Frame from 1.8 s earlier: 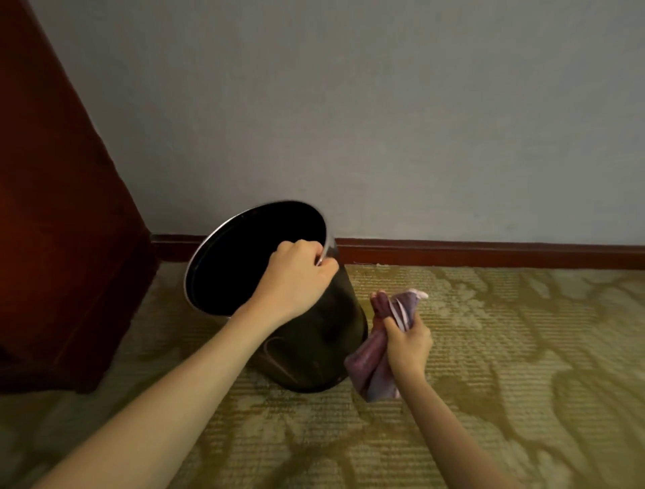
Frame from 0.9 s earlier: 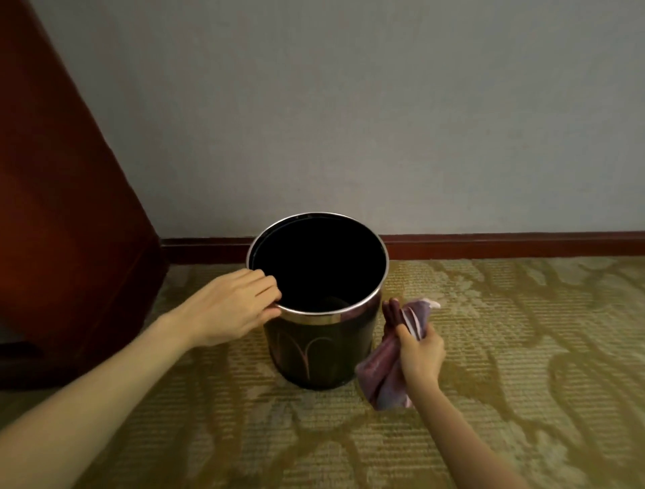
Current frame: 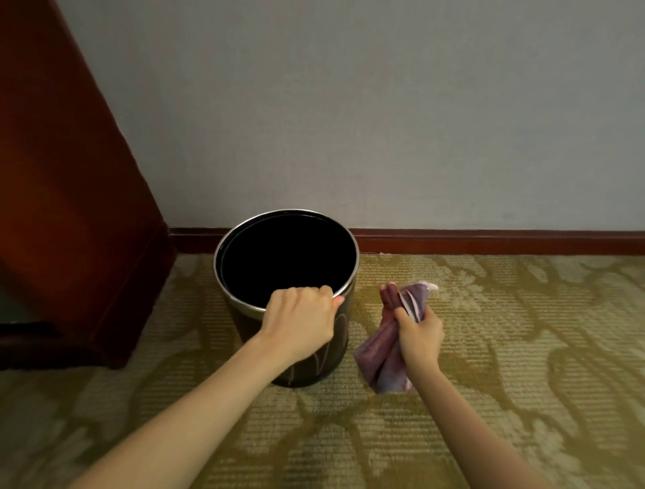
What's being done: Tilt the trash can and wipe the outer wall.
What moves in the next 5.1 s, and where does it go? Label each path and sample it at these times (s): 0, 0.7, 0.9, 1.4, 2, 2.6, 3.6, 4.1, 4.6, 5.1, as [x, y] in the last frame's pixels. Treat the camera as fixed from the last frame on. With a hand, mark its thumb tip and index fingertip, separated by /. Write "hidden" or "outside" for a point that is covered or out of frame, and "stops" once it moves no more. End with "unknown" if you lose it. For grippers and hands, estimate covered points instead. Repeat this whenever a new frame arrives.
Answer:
black trash can with silver rim: [288, 294] [286, 295] [274, 292] [244, 282] [207, 273] [215, 265] [216, 264] [223, 266] [234, 262] [229, 262]
purple-pink towel: [391, 338] [403, 339] [396, 331] [350, 300] [287, 288] [284, 262] [283, 285] [305, 262] [319, 292] [275, 291]
left hand: [342, 294]/[322, 306] [343, 273]/[337, 273] [338, 253]/[326, 261] [267, 218]/[254, 238] [176, 203]/[174, 228] [188, 199]/[171, 225] [196, 197]/[180, 224] [200, 204]/[183, 231] [249, 188]/[226, 211] [229, 187]/[209, 212]
right hand: [399, 309]/[401, 307] [409, 309]/[412, 309] [404, 299]/[407, 299] [355, 269]/[357, 270] [289, 267]/[293, 264] [276, 234]/[288, 234] [276, 272]/[291, 265] [287, 231]/[305, 235] [324, 267]/[336, 270] [277, 267]/[292, 265]

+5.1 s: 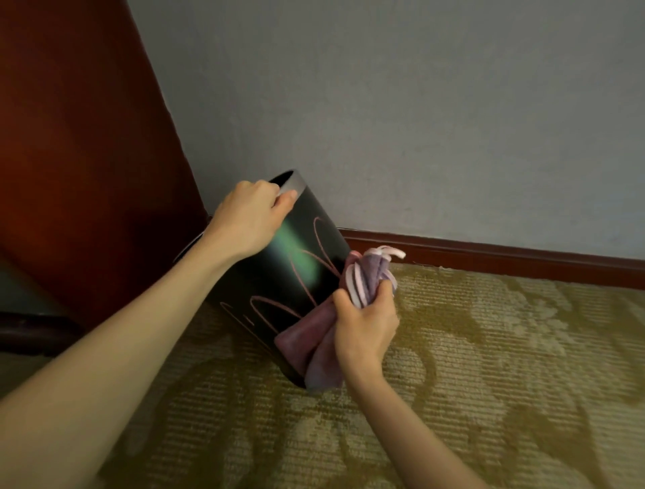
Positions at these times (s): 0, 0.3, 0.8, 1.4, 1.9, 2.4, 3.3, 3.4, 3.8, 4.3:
black trash can with silver rim: [282, 280] [278, 283] [283, 286] [278, 287] [268, 298] [274, 294] [275, 293] [273, 292] [269, 295] [282, 292]
purple-pink towel: [335, 321] [336, 276] [359, 265] [322, 304] [348, 269] [351, 270] [326, 255] [327, 248] [326, 237] [310, 252]
left hand: [291, 186]/[264, 215] [271, 191]/[247, 223] [284, 197]/[256, 229] [280, 197]/[253, 230] [275, 227]/[248, 263] [282, 212]/[256, 247] [286, 214]/[263, 247] [282, 219]/[258, 254] [268, 227]/[245, 264] [287, 202]/[272, 238]
right hand: [340, 290]/[358, 290] [335, 230]/[353, 235] [351, 226]/[369, 234] [319, 278]/[341, 276] [332, 222]/[352, 231] [340, 226]/[360, 235] [320, 202]/[341, 210] [315, 198]/[336, 203] [313, 199]/[331, 193] [300, 221]/[328, 215]

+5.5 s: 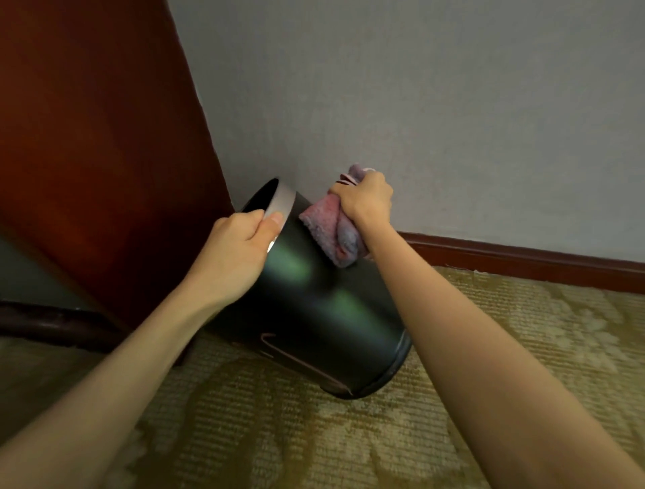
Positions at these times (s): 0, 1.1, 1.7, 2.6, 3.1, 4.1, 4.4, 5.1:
black trash can with silver rim: [306, 292] [326, 290] [324, 292] [380, 318] [414, 335] [401, 341] [403, 343] [404, 346]
purple-pink towel: [337, 222] [343, 259] [405, 282] [480, 363] [501, 360] [496, 366] [519, 369] [511, 403]
left hand: [276, 206]/[266, 240] [311, 194]/[296, 228] [309, 196]/[286, 231] [450, 264]/[427, 291] [508, 371]/[480, 352] [457, 381]/[399, 376] [480, 367]/[462, 391] [463, 375]/[425, 372]
right hand: [333, 184]/[349, 174] [338, 217]/[362, 208] [393, 250]/[407, 235] [492, 340]/[491, 339] [520, 339]/[497, 329] [492, 352]/[482, 343] [516, 355]/[509, 344] [505, 386]/[523, 382]

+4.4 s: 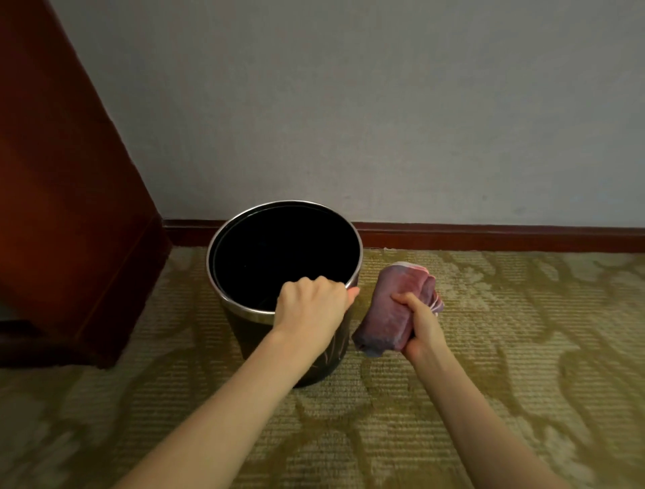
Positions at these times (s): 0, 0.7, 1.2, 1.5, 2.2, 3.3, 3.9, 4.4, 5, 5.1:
black trash can with silver rim: [287, 290] [289, 294] [239, 293] [220, 282] [203, 282] [190, 293] [191, 294] [199, 292] stops
purple-pink towel: [395, 308] [390, 334] [365, 312] [327, 299] [306, 265] [274, 291] [280, 249] [292, 251] [245, 292] [246, 292]
left hand: [350, 302]/[327, 315] [334, 307]/[307, 311] [243, 220]/[232, 255] [200, 192]/[192, 215] [154, 230]/[132, 263] [159, 201]/[141, 239] [145, 200]/[139, 238] [160, 197]/[151, 234] stops
right hand: [388, 296]/[391, 292] [384, 321]/[399, 317] [356, 301]/[369, 295] [311, 295]/[337, 271] [296, 248]/[319, 232] [256, 301]/[281, 265] [261, 233]/[287, 220] [277, 231]/[304, 220] [220, 303]/[257, 278] [224, 298]/[257, 272]

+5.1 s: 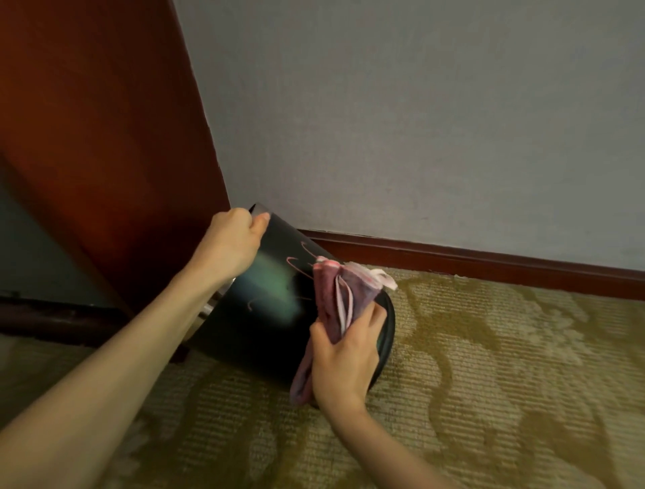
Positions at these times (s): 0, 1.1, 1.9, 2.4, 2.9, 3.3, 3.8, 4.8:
black trash can with silver rim: [287, 309] [288, 314] [301, 313] [306, 312] [304, 317] [305, 317] [308, 312] [313, 304]
purple-pink towel: [337, 319] [343, 274] [330, 292] [349, 255] [330, 262] [297, 299] [353, 254] [298, 259]
left hand: [265, 208]/[248, 242] [257, 215]/[249, 248] [287, 211]/[276, 242] [294, 223]/[283, 254] [281, 219]/[278, 242] [289, 216]/[294, 234] [321, 216]/[320, 241] [290, 205]/[302, 236]
right hand: [314, 321]/[348, 298] [336, 255]/[362, 233] [315, 281]/[342, 261] [333, 234]/[349, 221] [322, 241]/[350, 220] [279, 302]/[312, 275] [347, 230]/[367, 221] [280, 258]/[312, 227]

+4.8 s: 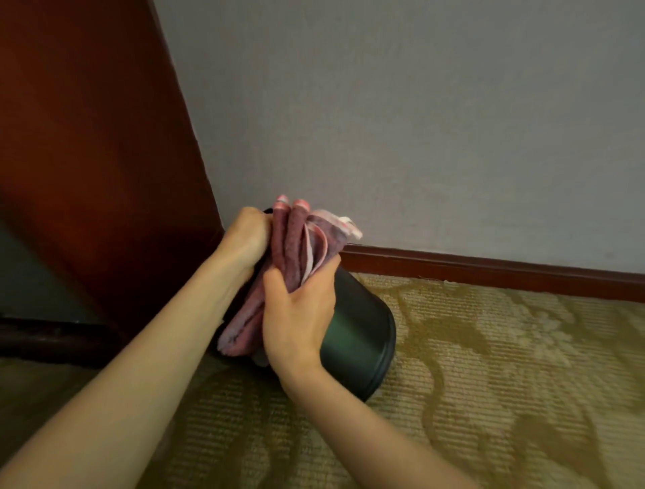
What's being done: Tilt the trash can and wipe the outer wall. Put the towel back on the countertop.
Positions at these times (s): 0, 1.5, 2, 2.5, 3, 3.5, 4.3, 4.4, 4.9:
black trash can with silver rim: [302, 315] [268, 321] [285, 317] [314, 313] [359, 309] [391, 322] [448, 78] stops
purple-pink towel: [284, 270] [313, 272] [300, 272] [411, 328] [491, 318] [528, 296] outside outside hidden
left hand: [277, 216]/[290, 247] [221, 230]/[225, 234] [256, 222]/[264, 237] [311, 209]/[304, 213] [393, 218]/[384, 220] [444, 245]/[434, 260] outside outside unknown
right hand: [266, 269]/[297, 238] [314, 254]/[330, 237] [295, 272]/[313, 250] [409, 320]/[417, 308] [492, 302]/[507, 293] [519, 286]/[532, 263] [459, 16]/outside outside unknown

